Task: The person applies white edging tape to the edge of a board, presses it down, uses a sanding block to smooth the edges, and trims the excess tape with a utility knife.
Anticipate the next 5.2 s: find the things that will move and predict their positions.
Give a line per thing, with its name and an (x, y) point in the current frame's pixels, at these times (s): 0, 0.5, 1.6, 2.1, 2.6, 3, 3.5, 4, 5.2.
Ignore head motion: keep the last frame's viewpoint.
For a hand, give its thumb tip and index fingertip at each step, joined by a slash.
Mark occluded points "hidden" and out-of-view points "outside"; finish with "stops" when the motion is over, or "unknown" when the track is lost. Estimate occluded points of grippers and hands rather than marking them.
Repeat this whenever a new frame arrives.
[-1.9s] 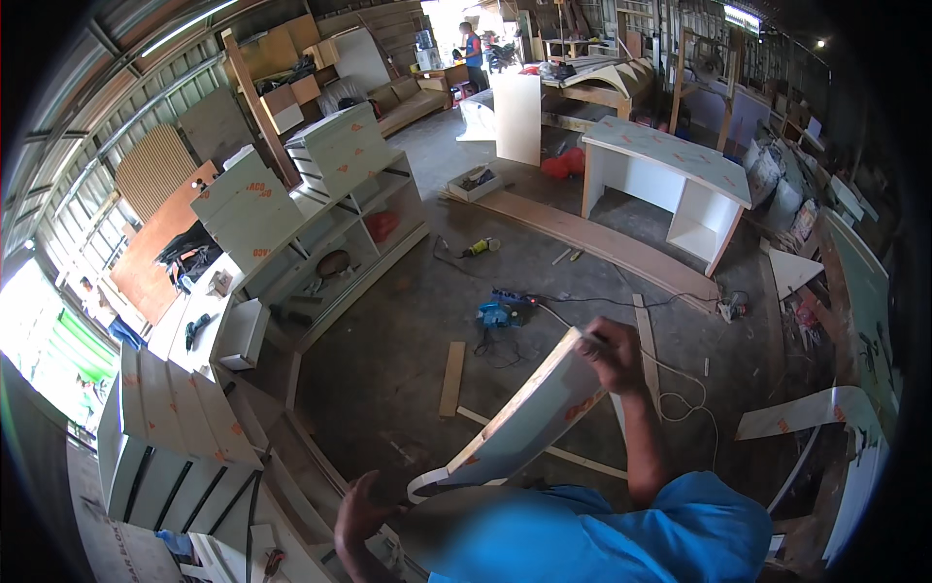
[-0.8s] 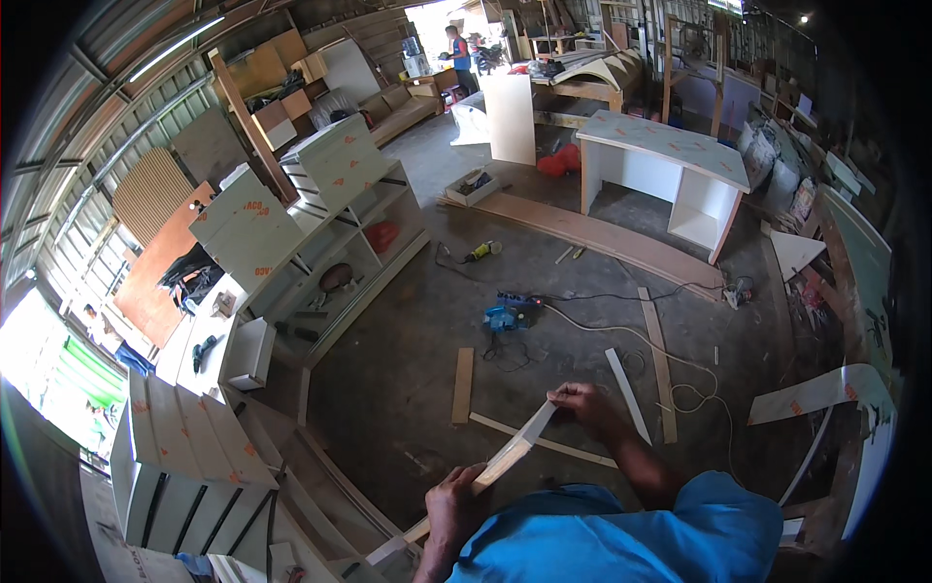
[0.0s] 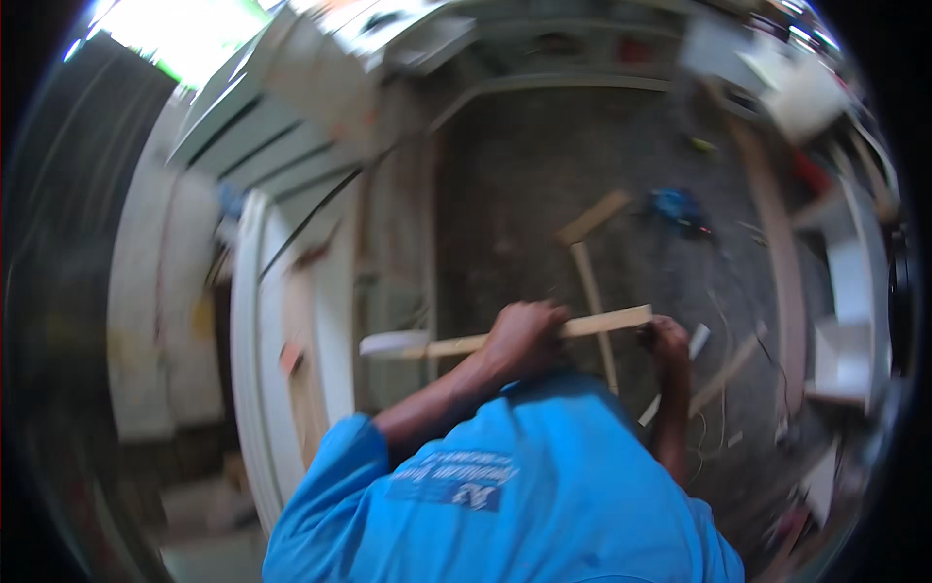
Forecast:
white laminated board: (565, 329) (335, 352) (299, 435) (273, 368) (278, 348) (271, 343) (274, 342) (258, 375) (253, 369)
white edging tape strip: (390, 343) (296, 489) (308, 540) (260, 470) (259, 448) (246, 444) (246, 440) (237, 429) (229, 409)
orange and black utility knife: hidden (313, 262) (313, 262) (310, 269) (308, 275) (312, 274) (316, 288) (311, 309) (306, 315)
orange sanding block: (291, 357) (291, 357) (293, 372) (263, 310) stops
left hand: (549, 343)/(555, 327) (332, 378)/(324, 367) (305, 453)/(297, 451) (275, 385)/(268, 382) (278, 364)/(274, 358) (271, 363)/(268, 356) (272, 362)/(269, 357) (273, 323)/(267, 324) (272, 323)/(264, 327)
right hand: (657, 319)/(647, 325) (608, 360)/(612, 361) (310, 377)/(286, 372) (272, 293)/(264, 278) (325, 271)/(316, 262) (320, 278)/(319, 267) (304, 290)/(316, 294) (306, 313)/(315, 306) (312, 314)/(312, 310)

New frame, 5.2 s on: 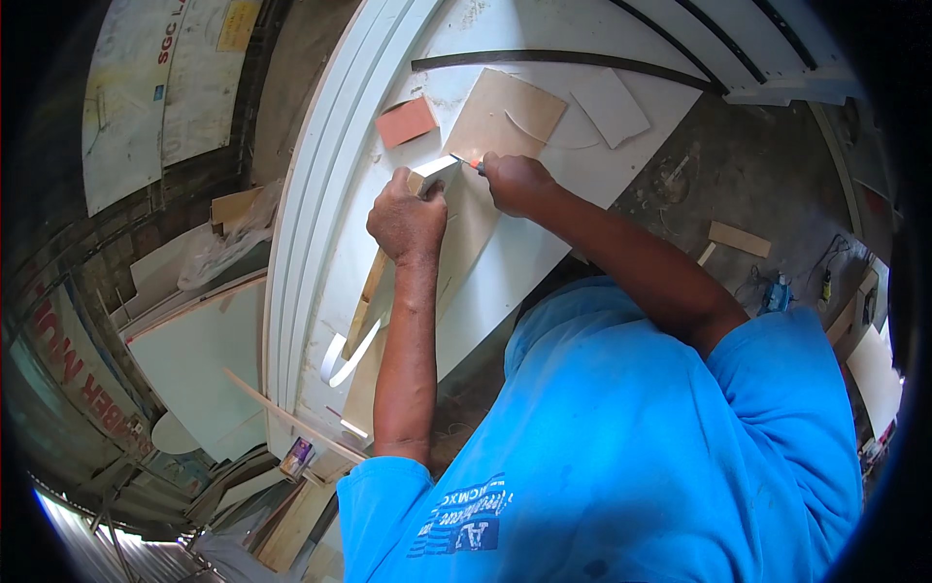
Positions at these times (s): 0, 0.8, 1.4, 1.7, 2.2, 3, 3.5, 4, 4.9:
white laminated board: (376, 271) (376, 272) (377, 284) (389, 298) (439, 240) (488, 323) (587, 351) (721, 430) (731, 473)
white edging tape strip: (331, 360) (330, 355) (338, 374) (344, 388) (378, 354) hidden hidden (818, 427) (804, 481)
orange and black utility knife: (479, 168) (491, 177) (525, 170) (459, 169) (478, 164) (568, 291) (684, 360) (710, 423) (733, 482)
left hand: (437, 187)/(415, 187) (436, 187)/(414, 188) (445, 183)/(416, 182) (447, 201)/(431, 197) (449, 290)/(430, 276) (479, 338)/(476, 308) (578, 389)/(572, 352) (704, 437)/(712, 425) (728, 484)/(734, 465)
right hand: (501, 188)/(499, 176) (515, 194)/(512, 185) (512, 182)/(526, 181) (430, 159)/(449, 176) (458, 189)/(468, 187) (541, 310)/(555, 281) (680, 361)/(679, 348) (715, 418)/(711, 414) (734, 481)/(734, 474)

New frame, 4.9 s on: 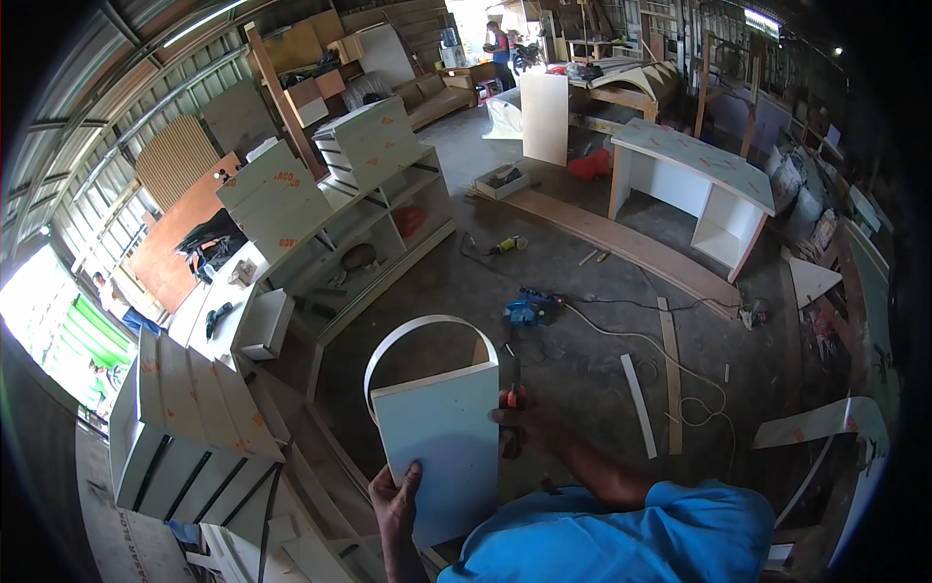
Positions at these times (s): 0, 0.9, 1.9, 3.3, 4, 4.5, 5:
white laminated board: (443, 449) (455, 449) (444, 455) outside outside outside outside
white edging tape strip: (425, 321) (438, 321) (415, 325) (239, 564) outside outside outside
orange and black utility knife: (514, 399) (527, 378) (517, 382) (534, 450) (369, 533) (318, 576) outside
left hand: (419, 465)/(418, 459) (420, 463)/(422, 478) (405, 469)/(414, 487) outside outside outside outside
right hand: (493, 412)/(499, 409) (507, 378)/(505, 383) (489, 391)/(489, 390) (528, 455)/(536, 457) (369, 541)/(376, 536) (318, 582)/(326, 579) outside

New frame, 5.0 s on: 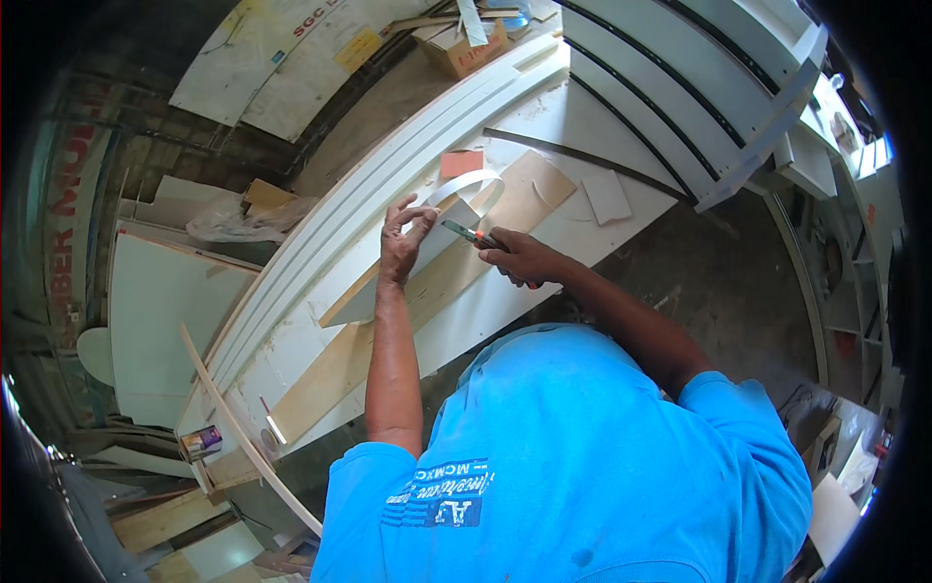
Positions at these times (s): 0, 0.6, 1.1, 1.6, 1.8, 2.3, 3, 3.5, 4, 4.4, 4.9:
white laminated board: (417, 259) (416, 257) (425, 239) (433, 239) (433, 240) (438, 237) (430, 234) (435, 238) (428, 240) (427, 239) (382, 287)
white edging tape strip: (466, 179) (466, 180) (468, 185) (475, 194) (473, 192) (472, 192) (470, 188) (475, 194) (471, 188) (468, 188) (469, 217)
orange and black utility knife: (484, 240) (537, 234) (503, 231) (489, 228) (486, 226) (492, 234) (488, 224) (488, 230) (508, 239) (541, 173) (556, 209)
left hand: (432, 216)/(429, 210) (435, 225)/(427, 229) (440, 245)/(417, 222) (437, 247)/(422, 228) (437, 247)/(421, 228) (436, 246)/(419, 226) (435, 245)/(417, 224) (437, 246)/(419, 228) (434, 246)/(415, 225) (439, 244)/(415, 196) (430, 264)/(415, 212)
right hand: (483, 254)/(491, 258) (527, 241)/(533, 246) (499, 240)/(510, 244) (491, 238)/(498, 238) (492, 240)/(497, 239) (495, 249)/(501, 247) (495, 243)/(499, 237) (494, 250)/(496, 245) (516, 256)/(519, 249) (534, 193)/(547, 180) (505, 177)/(504, 184)

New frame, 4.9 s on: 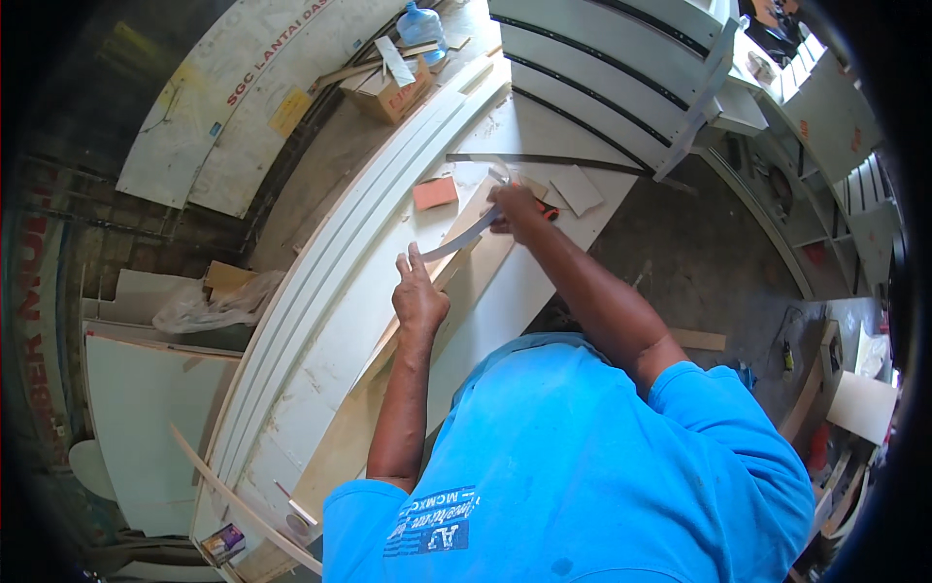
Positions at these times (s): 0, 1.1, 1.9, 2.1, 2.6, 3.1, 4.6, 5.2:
white laminated board: (396, 324) (583, 327) (535, 309) (496, 338) (498, 333) (505, 340) stops
white edging tape strip: (466, 236) (631, 314) (695, 479) (692, 471) (714, 473) (735, 452) (533, 382) (522, 367)
left hand: (437, 291)/(412, 242) (563, 354)/(563, 341) (527, 348)/(532, 324) (524, 339)/(531, 310) (539, 334)/(538, 303) (595, 379)/(576, 356) (486, 439)/(483, 439) (482, 431)/(477, 431)
right hand: (492, 190)/(491, 198) (613, 335)/(610, 333) (687, 482)/(683, 486) (691, 471)/(688, 473) (713, 475)/(710, 473) (736, 452)/(731, 449) (577, 304)/(578, 302) (561, 289)/(563, 291)

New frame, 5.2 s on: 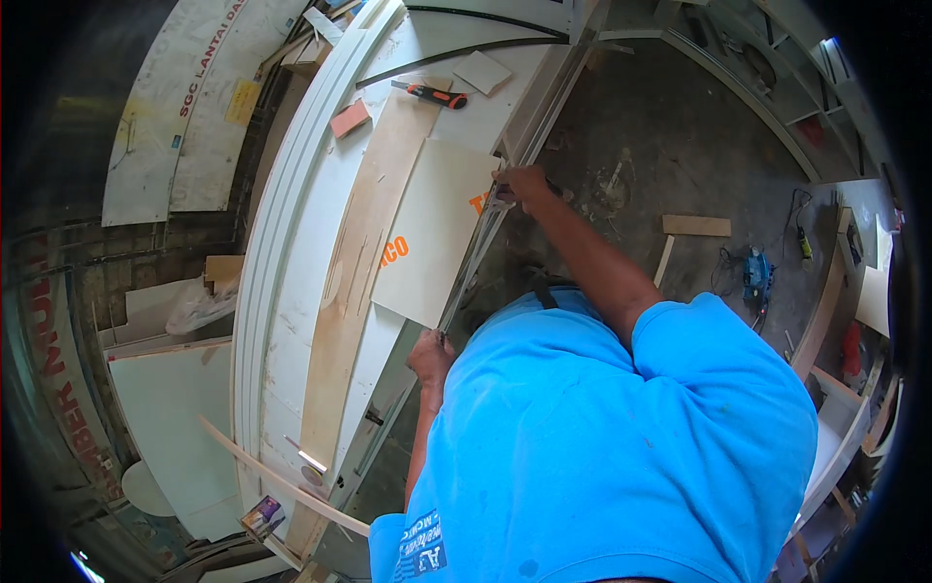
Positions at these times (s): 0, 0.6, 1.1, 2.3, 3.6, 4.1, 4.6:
left hand: (447, 338)/(441, 339) (447, 339)/(441, 339) (450, 338)/(444, 338) (447, 337)/(440, 338) (400, 280)/(381, 275) stops
right hand: (493, 173)/(499, 176) (489, 172)/(495, 177) (488, 174)/(493, 176) (471, 222)/(476, 223) (452, 299)/(455, 297) (450, 299)/(451, 299) (438, 333)/(446, 312)

